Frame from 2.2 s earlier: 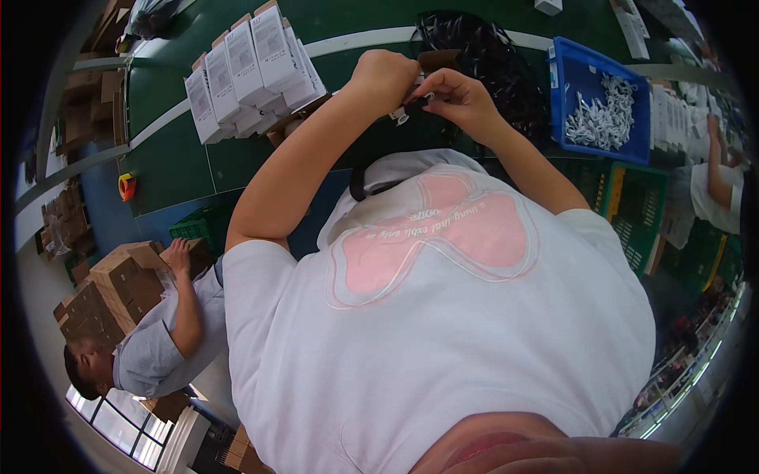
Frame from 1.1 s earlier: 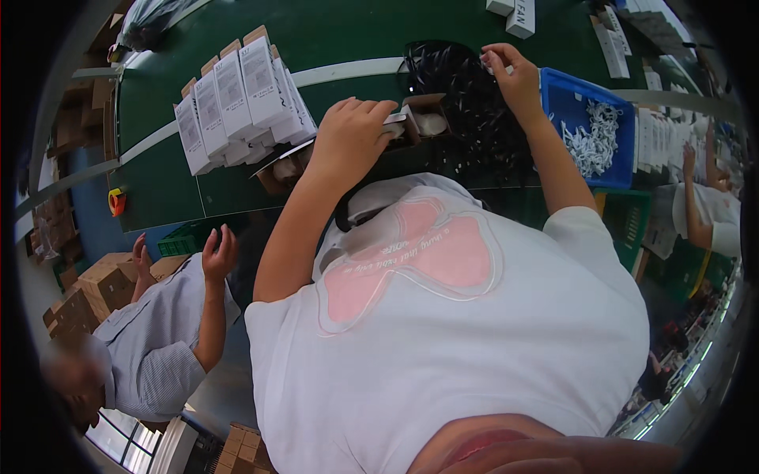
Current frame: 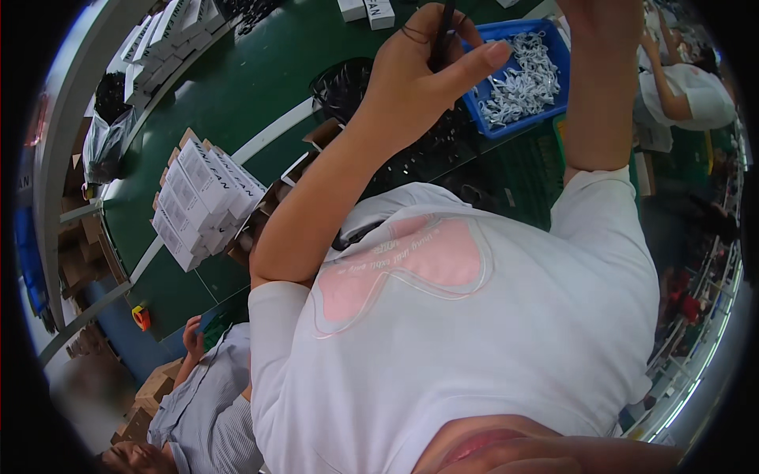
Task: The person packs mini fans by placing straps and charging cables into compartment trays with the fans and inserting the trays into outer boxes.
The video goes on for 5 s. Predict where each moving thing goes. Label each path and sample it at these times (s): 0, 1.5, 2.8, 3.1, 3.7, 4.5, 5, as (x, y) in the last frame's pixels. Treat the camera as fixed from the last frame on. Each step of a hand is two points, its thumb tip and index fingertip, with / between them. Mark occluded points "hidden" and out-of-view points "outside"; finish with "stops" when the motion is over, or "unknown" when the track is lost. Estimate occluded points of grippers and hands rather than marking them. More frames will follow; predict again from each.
white mini fan box: (301, 171) (301, 171) (340, 153) (346, 148) (346, 149) (322, 163) (302, 193)
black strap: (444, 30) (408, 185) (349, 147) (352, 142) hidden hidden hidden
coiled white charging cable: hidden (414, 209) (356, 143) (356, 139) hidden hidden hidden
left hand: (490, 67)/(479, 52) (391, 175)/(375, 184) (339, 143)/(333, 130) (334, 146)/(333, 137) (330, 143)/(331, 136) (307, 166)/(309, 150) (287, 198)/(286, 181)
right hand: outside (397, 183)/(387, 176) (358, 149)/(348, 137) (358, 146)/(350, 135) (355, 147)/(339, 149) (349, 184)/(342, 178) (333, 203)/(315, 189)

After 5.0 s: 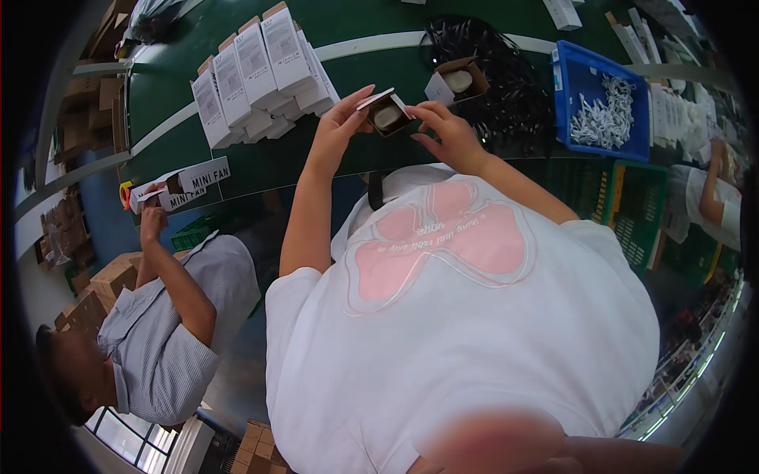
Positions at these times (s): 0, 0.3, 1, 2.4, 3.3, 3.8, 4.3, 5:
bunch of white mini fan boxes: hidden hidden hidden hidden (240, 114) (181, 135) (186, 156) (186, 156)
left hand: (373, 111)/(377, 95) (386, 119)/(378, 98) (404, 106)/(399, 74) (465, 113)/(460, 78) (224, 128)/(193, 139) (165, 131)/(165, 141) (149, 71)/(143, 71) outside
right hand: (418, 136)/(410, 114) (414, 132)/(408, 110) (444, 127)/(440, 119) (485, 107)/(471, 88) (257, 111)/(260, 93) (168, 127)/(181, 122) (166, 123)/(171, 115) (482, 11)/outside

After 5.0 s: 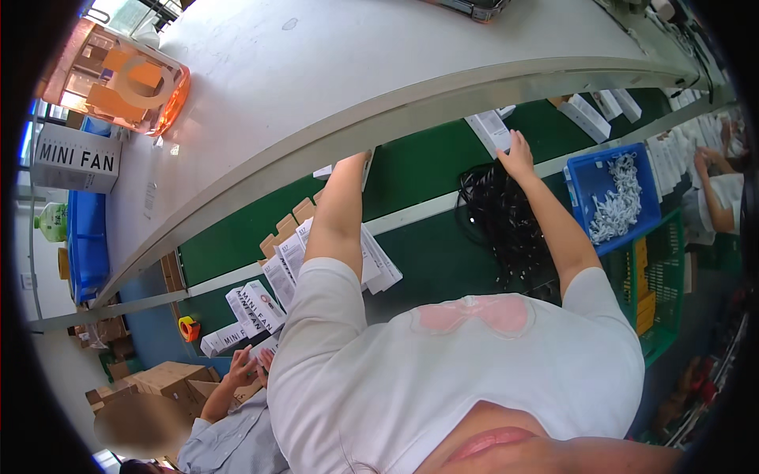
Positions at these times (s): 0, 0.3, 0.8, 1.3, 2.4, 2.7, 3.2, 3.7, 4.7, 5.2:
white mini fan box: hidden hidden hidden hidden (368, 178) (375, 144) (353, 259) (347, 334) (382, 324) (382, 324)
white mini fan box: hidden hidden hidden (380, 165) (393, 171) (402, 143) (407, 248) (373, 316) (409, 310) (409, 310)
white mini fan box: hidden hidden hidden (405, 163) (412, 161) (425, 134) (468, 235) (396, 297) (434, 291) (434, 291)
white mini fan box: hidden hidden hidden (430, 151) (438, 149) (455, 129) (520, 239) (423, 281) (460, 271) (460, 271)
white mini fan box: (490, 132) (463, 142) (458, 144) (454, 147) (456, 141) (478, 117) (580, 245) (456, 260) (487, 254) (487, 254)
black strap: hidden hidden hidden hidden hidden hidden hidden hidden (638, 215) (621, 208)
left hand: (372, 145)/(348, 134) (383, 136)/(359, 118) (354, 157)/(338, 146) (381, 162)/(363, 159) (380, 163)/(355, 180) (405, 157)/(379, 163) (431, 289)/(372, 276) (395, 322)/(354, 323) (406, 327)/(356, 324) (612, 212)/(612, 199)
right hand: (495, 148)/(509, 128) (456, 150)/(475, 128) (465, 101)/(476, 91) (460, 136)/(460, 138) (447, 119)/(445, 119) (484, 132)/(476, 124) (534, 284)/(525, 256) (458, 269)/(444, 250) (701, 188)/(689, 202) (679, 224)/(661, 209)

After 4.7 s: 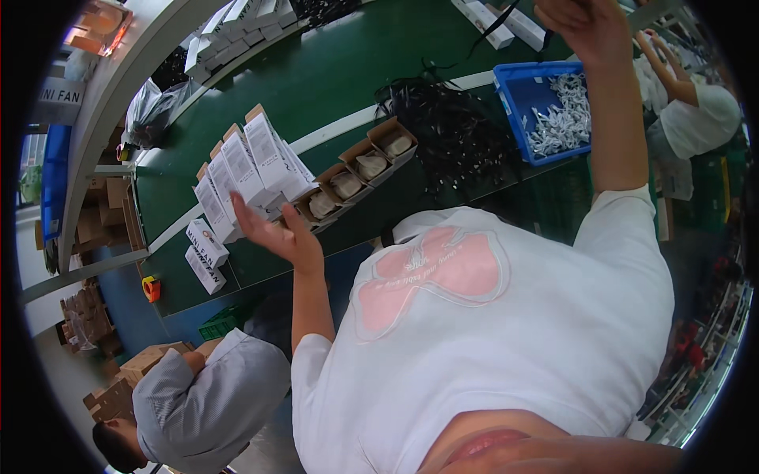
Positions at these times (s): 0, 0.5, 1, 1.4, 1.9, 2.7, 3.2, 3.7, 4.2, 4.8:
black strap: (504, 18) (493, 29) (489, 120) (500, 161) (421, 129) (401, 179) (396, 186) (382, 206) (329, 222) (297, 232)
coiled white charging cable: hidden hidden hidden (518, 96) (468, 156) (387, 189) (361, 210) (340, 228) (323, 242) (291, 240)
left hand: (288, 202)/(238, 197) (499, 51)/(502, 45) (498, 94)/(497, 107) (499, 145)/(489, 143) (438, 119)/(425, 132) (412, 162)/(408, 168) (396, 170)/(385, 176) (379, 203)/(371, 208) (338, 234)/(349, 234) (294, 222)/(297, 209)
right hand: outside (574, 25)/(545, 20) (577, 56)/(561, 56) (521, 104)/(523, 103) (486, 156)/(446, 155) (445, 191)/(430, 189) (417, 173)/(412, 171) (386, 189)/(380, 186) (331, 218)/(325, 221) (304, 226)/(296, 216)

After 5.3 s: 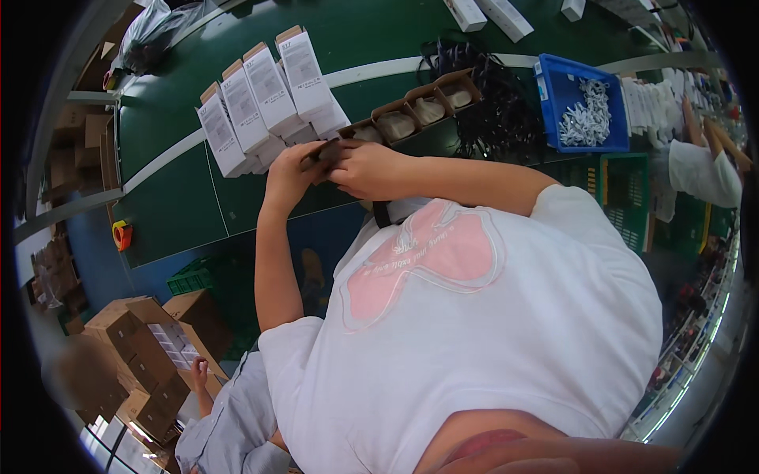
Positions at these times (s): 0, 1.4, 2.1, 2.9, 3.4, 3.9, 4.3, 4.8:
white mini fan box: (320, 159) (571, 124) stops
black strap: hidden (467, 32) (602, 32) (599, 105) (556, 105) (545, 114) (499, 110) (481, 172)
coiled white charging cable: hidden hidden hidden hidden (563, 88) (536, 121) (488, 111) (476, 184)
left hand: (325, 165)/(326, 145) (432, 143)/(428, 123) (581, 27)/(572, 24) (611, 103)/(599, 104) (570, 106)/(563, 90) (534, 115)/(527, 105) (493, 142)/(484, 148) (480, 156)/(471, 170)
right hand: (353, 176)/(350, 173) (472, 25)/(469, 24) (619, 38)/(615, 33) (543, 115)/(548, 115) (563, 93)/(562, 87) (565, 118)/(564, 110) (511, 110)/(505, 104) (493, 162)/(481, 160)

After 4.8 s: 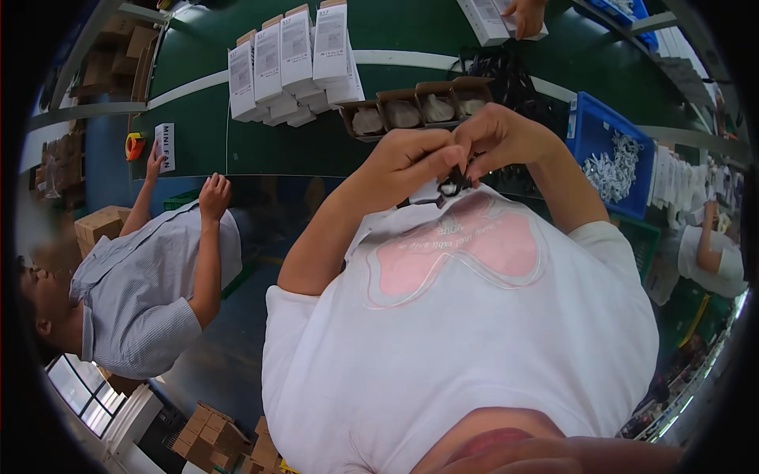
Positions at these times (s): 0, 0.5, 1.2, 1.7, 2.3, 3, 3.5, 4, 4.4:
white mini fan box: (364, 120) (364, 120) (365, 119) (367, 113) (252, 139) (226, 113) (187, 142) stops
black strap: (455, 179) (391, 153) (357, 125) hidden hidden hidden hidden hidden hidden
coiled white charging cable: (447, 190) (389, 161) (353, 129) hidden hidden hidden hidden hidden hidden
black strap: hidden hidden hidden hidden hidden (501, 79) (616, 62) (674, 124) (553, 127)
left hand: (458, 162)/(448, 174) (385, 145)/(399, 149) (356, 118)/(371, 103) (360, 118)/(366, 99) (280, 151)/(238, 154) (210, 112)/(187, 118) (386, 16)/outside (659, 109)/(650, 126) (558, 151)/(541, 160)
right hand: (472, 173)/(460, 167) (412, 154)/(408, 148) (383, 133)/(372, 127) (376, 143)/(370, 138) (437, 53)/(424, 48) (505, 83)/(505, 83) (654, 19)/(643, 15) unknown

